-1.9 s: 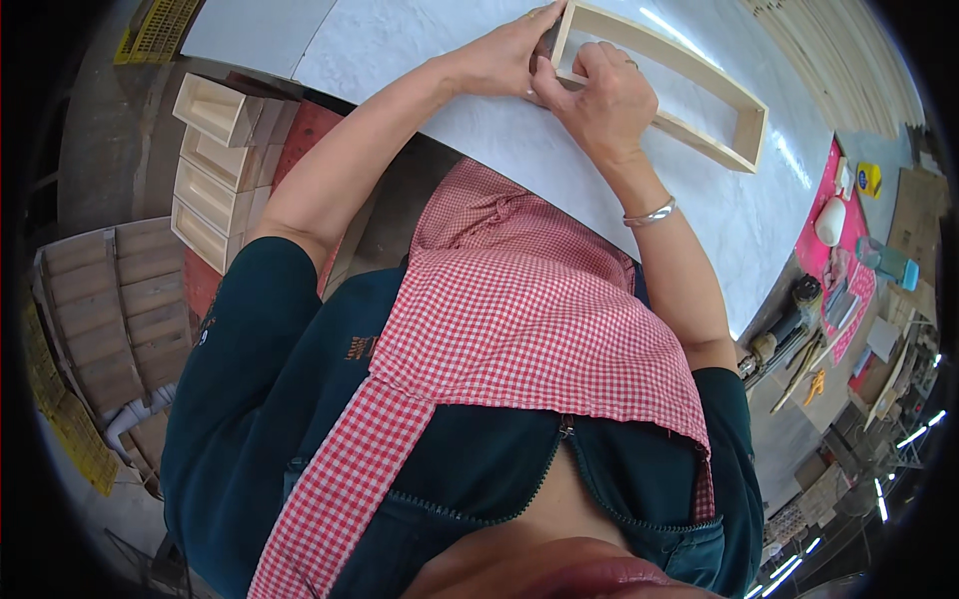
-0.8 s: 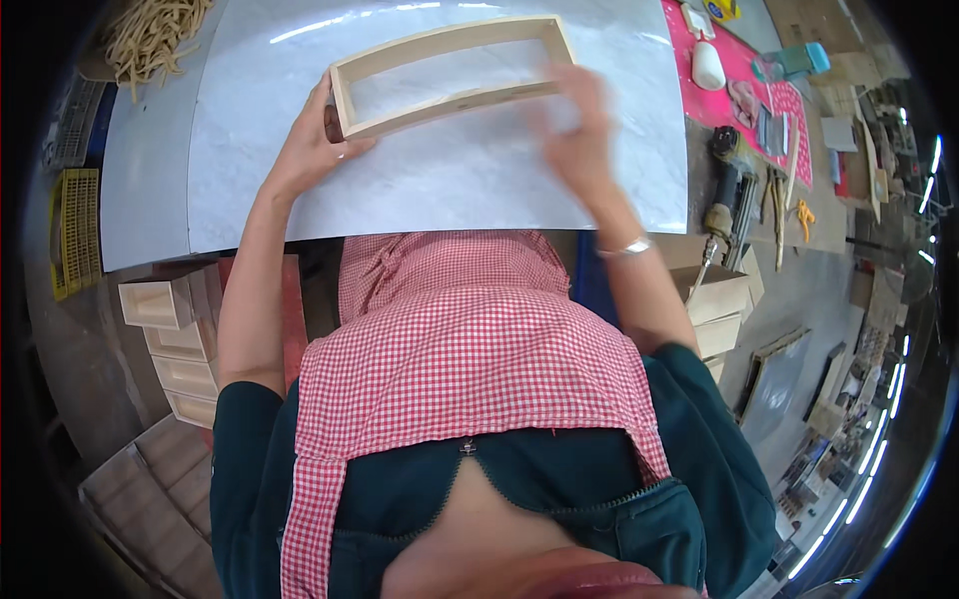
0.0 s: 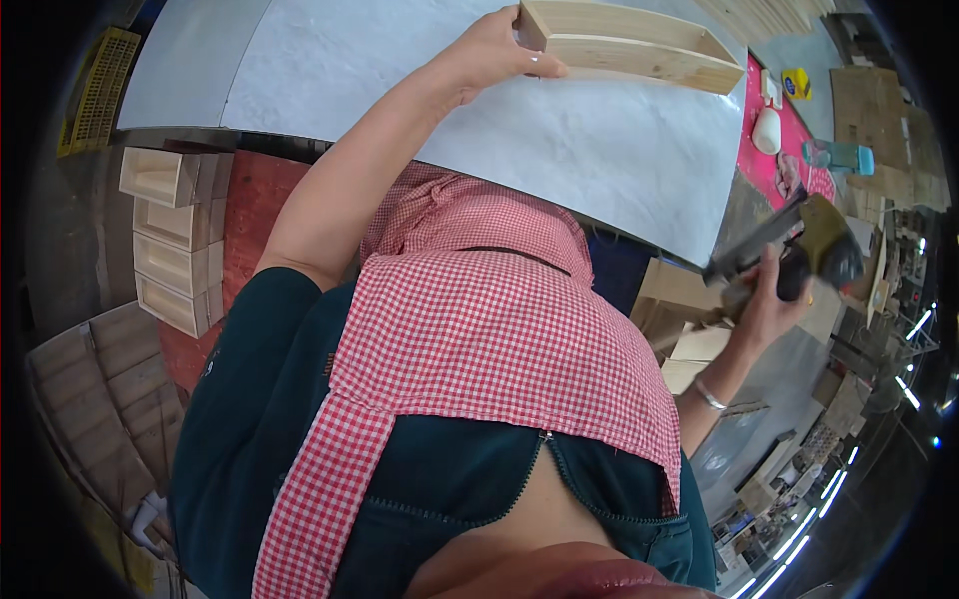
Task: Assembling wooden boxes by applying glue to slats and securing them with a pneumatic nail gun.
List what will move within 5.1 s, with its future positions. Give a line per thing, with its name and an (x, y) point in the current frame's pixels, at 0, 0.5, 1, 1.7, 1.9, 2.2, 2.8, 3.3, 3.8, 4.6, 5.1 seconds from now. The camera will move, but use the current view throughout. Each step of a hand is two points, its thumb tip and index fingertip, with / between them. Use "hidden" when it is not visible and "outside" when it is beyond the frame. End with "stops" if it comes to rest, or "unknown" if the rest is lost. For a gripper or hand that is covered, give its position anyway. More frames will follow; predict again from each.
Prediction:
rectangular wooden box frame: (629, 45) (662, 54) (661, 59) (659, 41) (661, 42) (658, 46) (619, 38) (587, 47) (586, 45) (590, 8) (598, 20)
pneumatic nail gun: (802, 252) (676, 199) (670, 195) (653, 184) (653, 183) (651, 184) (756, 204) (755, 238) (751, 248) stops
left hand: (567, 74)/(542, 29) (578, 86)/(568, 27) (586, 88)/(573, 25) (577, 55)/(571, 40) (578, 58)/(570, 42) (577, 61)/(567, 42) (531, 34)/(520, 39) outside/(476, 64) outside/(465, 62) outside outside/(488, 2)
right hand: (762, 250)/(767, 254) (609, 230)/(622, 208) (600, 232)/(613, 197) (592, 223)/(621, 197) (589, 223)/(619, 195) (589, 222)/(621, 196) (716, 224)/(739, 215) (743, 256)/(762, 252) (704, 107)/(712, 101) (677, 60)/(673, 80) (695, 51)/(678, 79)

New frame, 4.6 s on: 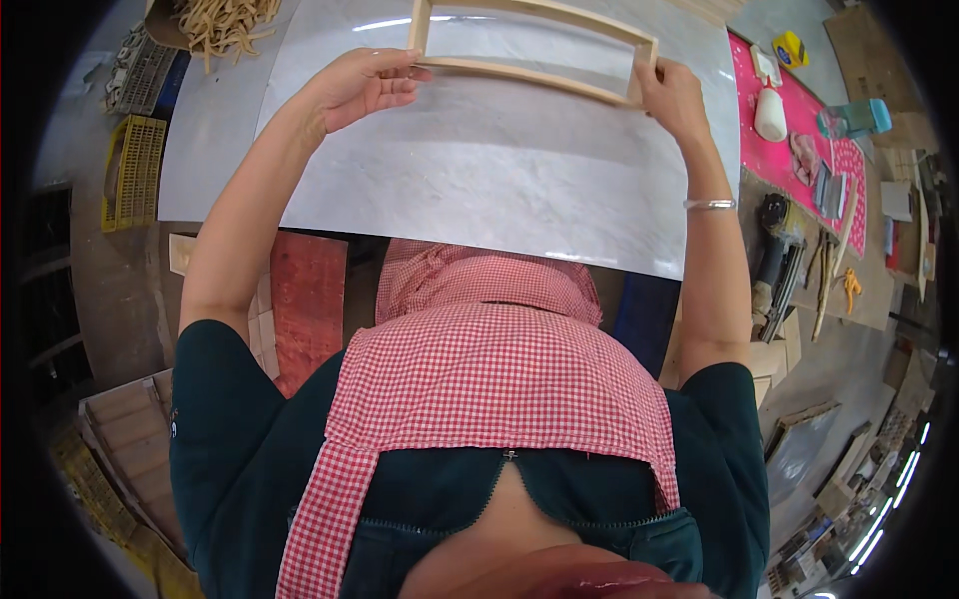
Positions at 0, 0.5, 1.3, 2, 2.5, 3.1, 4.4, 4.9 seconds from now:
rectangular wooden box frame: (533, 45) (544, 54) (527, 101) stops
white glue bottle with red nozzle: (770, 112) (770, 112) (770, 108) (705, 84) (509, 114) (490, 94) (606, 93) (683, 129)
left hand: (417, 57)/(425, 67) (422, 67)/(430, 74) (324, 134)/(333, 144) (527, 128)/(543, 94) (539, 190)/(539, 149) (543, 200)/(537, 157) (538, 200)/(532, 165) (535, 201)/(527, 166)
right hand: (642, 68)/(647, 91) (656, 52)/(652, 87) (757, 90)/(785, 105) (709, 93)/(730, 91) (514, 119)/(547, 79) (490, 107)/(524, 62) (598, 98)/(645, 74) (673, 131)/(717, 122)

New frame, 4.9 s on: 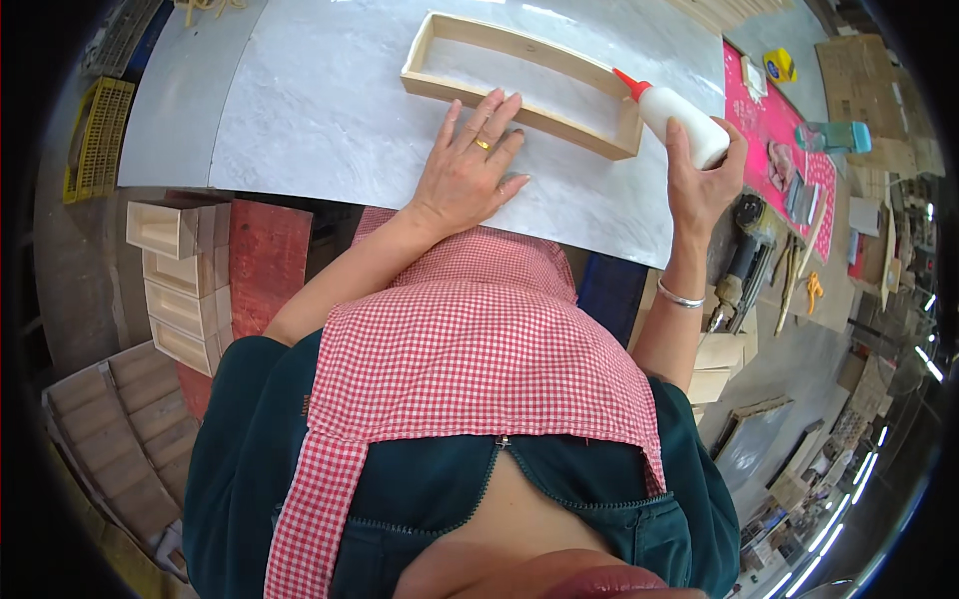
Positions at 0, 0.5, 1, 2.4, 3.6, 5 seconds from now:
rectangular wooden box frame: (524, 84) (524, 84) (524, 84) (524, 84) (524, 84) (285, 66)
white glue bottle with red nozzle: (680, 123) (704, 151) (701, 204) (595, 142) (746, 162) (751, 107)
small pink rag: (779, 163) (779, 163) (779, 163) (779, 163) (779, 163) (374, 155)
left hand: (522, 177)/(517, 141) (519, 175)/(515, 142) (519, 171)/(517, 140) (525, 182)/(522, 155) (504, 160)/(523, 127) (324, 76)/(310, 54)
right hand: (671, 123)/(713, 120) (696, 151)/(733, 152) (696, 203)/(731, 199) (594, 146)/(635, 126) (735, 167)/(756, 183) (386, 164)/(376, 152)

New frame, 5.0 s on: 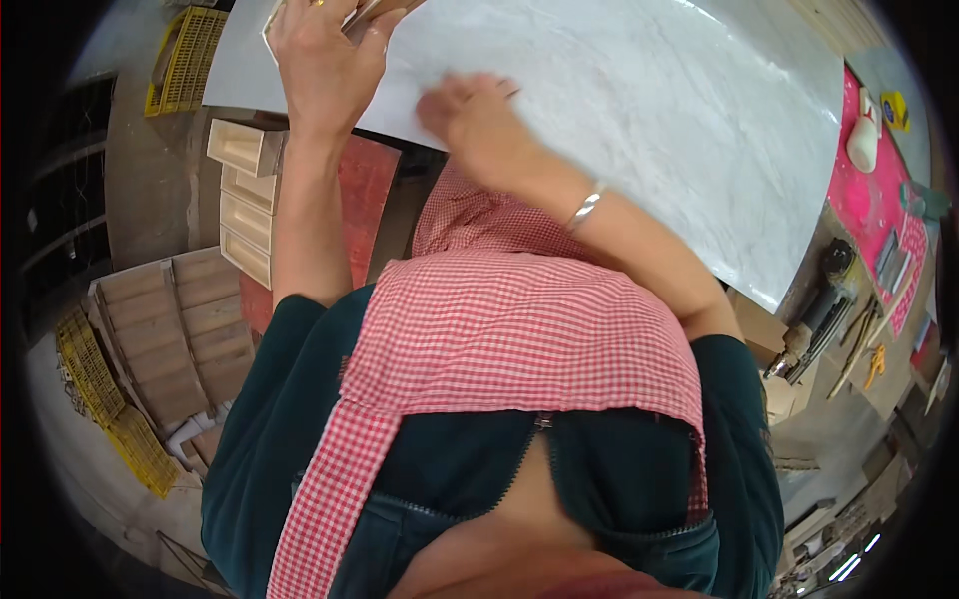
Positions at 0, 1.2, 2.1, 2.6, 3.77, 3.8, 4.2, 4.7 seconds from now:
rectangular wooden box frame: (342, 12) (645, 97) (556, 98) stops
flat wooden panel: hidden hidden (722, 89) (614, 65) (598, 64) (600, 63) (611, 72) (604, 72)
small pink rag: (445, 105) hidden (866, 200) stops
left hand: (390, 22)/(374, 1) (550, 93)/(579, 45) (447, 73)/(425, 46) (487, 81)/(476, 62) (476, 83)/(464, 69) (476, 82)/(464, 68) (468, 80)/(459, 67) (462, 82)/(455, 70)
right hand: (459, 115)/(451, 102) (757, 361)/(742, 383) (742, 206)/(792, 135) (696, 127)/(678, 33) (621, 124)/(646, 52) (623, 124)/(652, 55) (750, 179)/(763, 162) (729, 167)/(730, 167)

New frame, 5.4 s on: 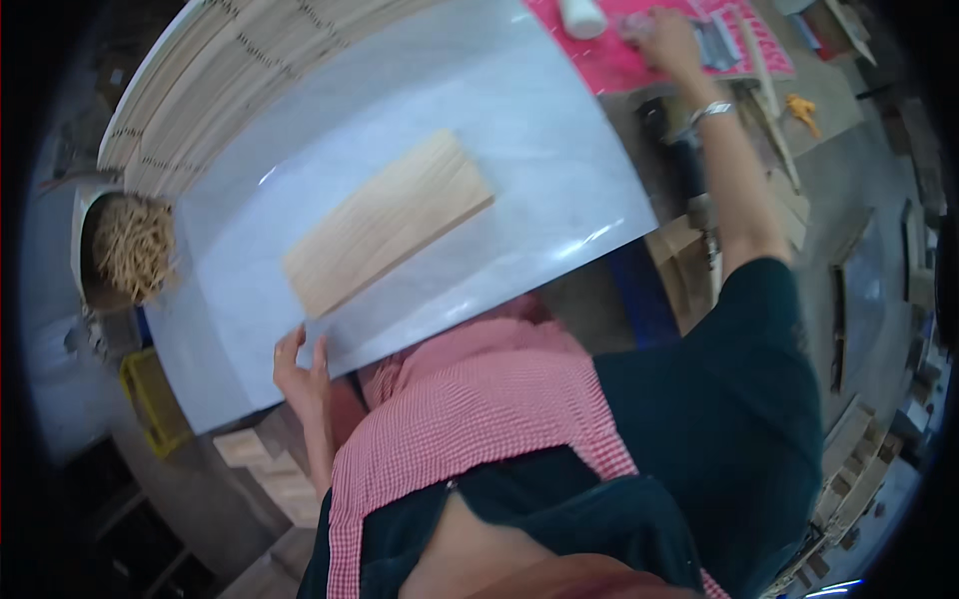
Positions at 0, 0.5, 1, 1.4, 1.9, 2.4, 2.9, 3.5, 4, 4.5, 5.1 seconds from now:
pneumatic nail gun: (674, 150) (674, 150) (674, 150) (674, 150) (674, 150) (674, 150) (674, 150) (674, 150) (674, 150) (674, 150) (697, 132)
small pink rag: (637, 28) (653, 44) stops
left hand: (319, 340)/(304, 327) (442, 247)/(406, 218) (458, 222)/(425, 204) (456, 223)/(423, 205) (460, 215)/(425, 199) (464, 209)/(427, 196) (462, 212)/(429, 200) (466, 213)/(430, 201) (467, 209)/(430, 199) (475, 196)/(441, 182) (479, 205)/(444, 194)
right hand: (636, 32)/(640, 25) (484, 118)/(488, 111) (451, 145)/(460, 142) (453, 146)/(458, 145) (505, 194)/(504, 190) (502, 193)/(499, 185) (455, 155)/(451, 142) (467, 157)/(463, 139) (504, 189)/(510, 191) (514, 189)/(516, 190) (692, 161)/(709, 158)

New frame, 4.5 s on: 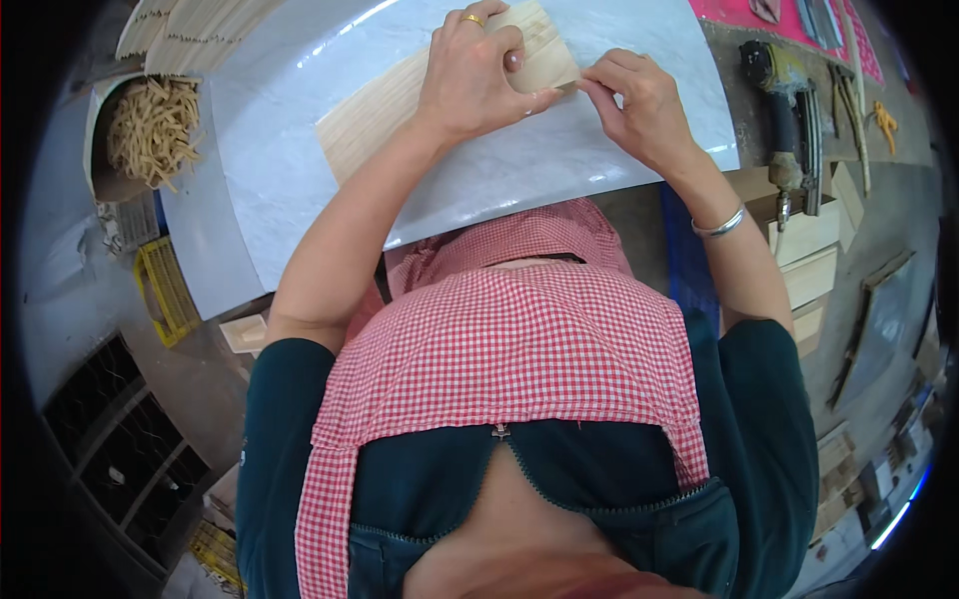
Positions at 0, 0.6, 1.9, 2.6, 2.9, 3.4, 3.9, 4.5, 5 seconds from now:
pneumatic nail gun: (782, 111) (781, 92) (667, 66) (646, 40) outside outside (657, 51) (628, 66) (611, 77)
flat wooden panel: (447, 87) (442, 103) (442, 106) (446, 107) (446, 108) (445, 110) (435, 103) (478, 64) (475, 71)
left hand: (552, 82)/(517, 59) (557, 91)/(517, 73) (543, 84)/(519, 41) (553, 84)/(530, 38) (551, 86)/(524, 40) (544, 96)/(518, 38) (389, 161)/(362, 92) (435, 144)/(416, 89) (434, 149)/(414, 85)
right hand: (599, 84)/(601, 85) (773, 117)/(789, 121) (649, 100)/(671, 109) (628, 56)/(656, 67) (597, 13)/(639, 30) (585, 10)/(629, 25) (637, 79)/(668, 89) (615, 102)/(639, 101) (593, 111)/(620, 109)

